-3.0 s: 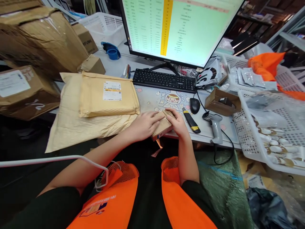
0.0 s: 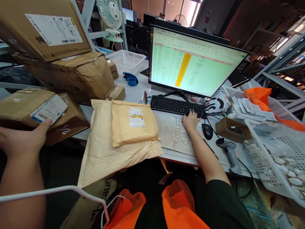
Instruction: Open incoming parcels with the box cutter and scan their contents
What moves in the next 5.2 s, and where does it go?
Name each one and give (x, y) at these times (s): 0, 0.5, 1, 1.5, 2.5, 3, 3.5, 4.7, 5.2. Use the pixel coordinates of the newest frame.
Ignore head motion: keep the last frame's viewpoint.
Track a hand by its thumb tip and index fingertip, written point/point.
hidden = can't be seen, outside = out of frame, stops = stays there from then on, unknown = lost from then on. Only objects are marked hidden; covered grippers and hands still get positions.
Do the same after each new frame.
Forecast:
small yellow Sbeauty padded envelope: (134, 123) (134, 123) (134, 123) (134, 123) (134, 123) (134, 123) (134, 123) (136, 125) (139, 108)
right hand: (185, 115)/(189, 111) (171, 110)/(173, 105) (168, 108)/(168, 104) (168, 109)/(168, 104) (169, 108)/(170, 104) (181, 111)/(185, 108) (186, 115)/(192, 112) (217, 143)/(216, 138) (226, 155)/(231, 152)

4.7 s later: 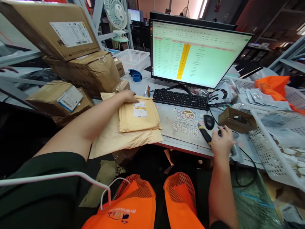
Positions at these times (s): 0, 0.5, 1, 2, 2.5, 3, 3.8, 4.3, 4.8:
small yellow Sbeauty padded envelope: (139, 114) (135, 91) (149, 115) (130, 121) (132, 122) (161, 126) (169, 125) stops
black and yellow box cutter: (205, 134) (205, 134) (205, 134) hidden hidden (206, 132) (182, 146) (176, 141) (175, 142)
gray handheld barcode scanner: (233, 141) (237, 142) (188, 138) (241, 144) stops
left hand: (139, 103)/(134, 96) (126, 83)/(126, 84) (139, 120)/(132, 113) (123, 129)/(119, 121) (120, 128)/(113, 120) (143, 133)/(143, 130) (159, 143)/(164, 143) stops
right hand: (215, 131)/(216, 127) (227, 144)/(233, 143) (179, 151)/(175, 136) (196, 112)/(196, 110) (190, 104)/(195, 103) (207, 138)/(212, 137) (186, 149)/(180, 143) (183, 143)/(177, 141) (180, 144)/(175, 141)

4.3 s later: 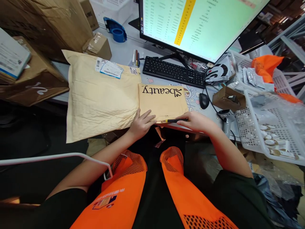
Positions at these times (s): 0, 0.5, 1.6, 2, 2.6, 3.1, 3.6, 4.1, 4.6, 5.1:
small yellow Sbeauty padded envelope: (163, 103) (163, 102) (164, 102) (175, 112) (190, 121) (181, 123) (178, 133) (185, 127) (188, 120) (187, 106)
black and yellow box cutter: (172, 121) (170, 121) (216, 124) stops
flat tan product box: hidden hidden hidden hidden hidden hidden hidden (190, 125) (198, 111) (195, 102)
left hand: (152, 123)/(156, 123) (152, 123)/(156, 123) (167, 121)/(164, 120) (180, 125)/(173, 126) (179, 102)/(169, 102) (181, 101)/(180, 98) (199, 137)/(189, 132) (192, 103)/(181, 103) (198, 85)/(191, 84) (189, 102)/(187, 91)
right hand: (178, 123)/(172, 121) (176, 123)/(170, 120) (168, 120)/(166, 127) (186, 122)/(175, 128) (197, 133)/(189, 141) (192, 132)/(186, 140) (192, 140)/(189, 147) (194, 139)/(193, 146) (202, 125)/(198, 134) (206, 112)/(201, 119)

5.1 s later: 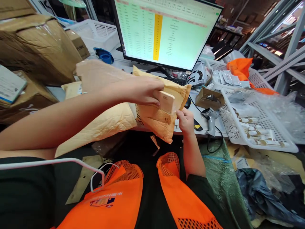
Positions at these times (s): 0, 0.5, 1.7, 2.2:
small yellow Sbeauty padded envelope: (160, 108) (167, 97) (173, 103) (168, 107)
flat tan product box: (164, 103) (154, 84) (149, 93) (146, 105)
left hand: (160, 104)/(158, 95) (151, 87)/(138, 79) (144, 120)/(145, 106) (136, 130)/(133, 135)
right hand: (176, 111)/(176, 118) (190, 122)/(192, 118) (181, 119)/(183, 113) (180, 121)/(180, 114)

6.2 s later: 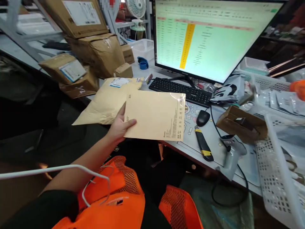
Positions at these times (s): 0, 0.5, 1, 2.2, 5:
gray handheld barcode scanner: (232, 156) (232, 156) (232, 156) (203, 154) (228, 150)
flat tan product box: (155, 116) (164, 127) (152, 143) (147, 119) hidden
left hand: (138, 119)/(130, 101) (139, 119)/(148, 104) (144, 139)/(154, 116) (130, 126)/(136, 127) (93, 106)/(103, 108)

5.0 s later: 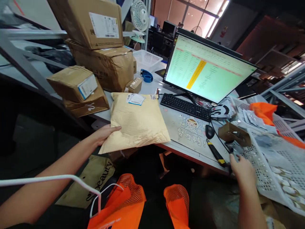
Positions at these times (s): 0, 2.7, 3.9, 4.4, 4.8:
large pale yellow padded envelope: (136, 122) hidden (164, 110) (164, 111) (160, 117)
black and yellow box cutter: (216, 153) (212, 146) (195, 92) (196, 93) (195, 96)
right hand: (228, 153)/(234, 155) (209, 147)/(215, 146) (188, 98)/(190, 98) stops

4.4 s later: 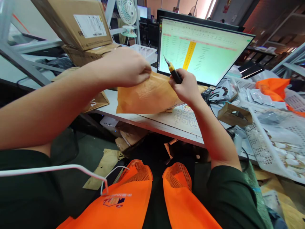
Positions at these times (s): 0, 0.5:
large pale yellow padded envelope: (148, 94) (146, 100)
left hand: (149, 77)/(145, 79) (154, 84)/(147, 84)

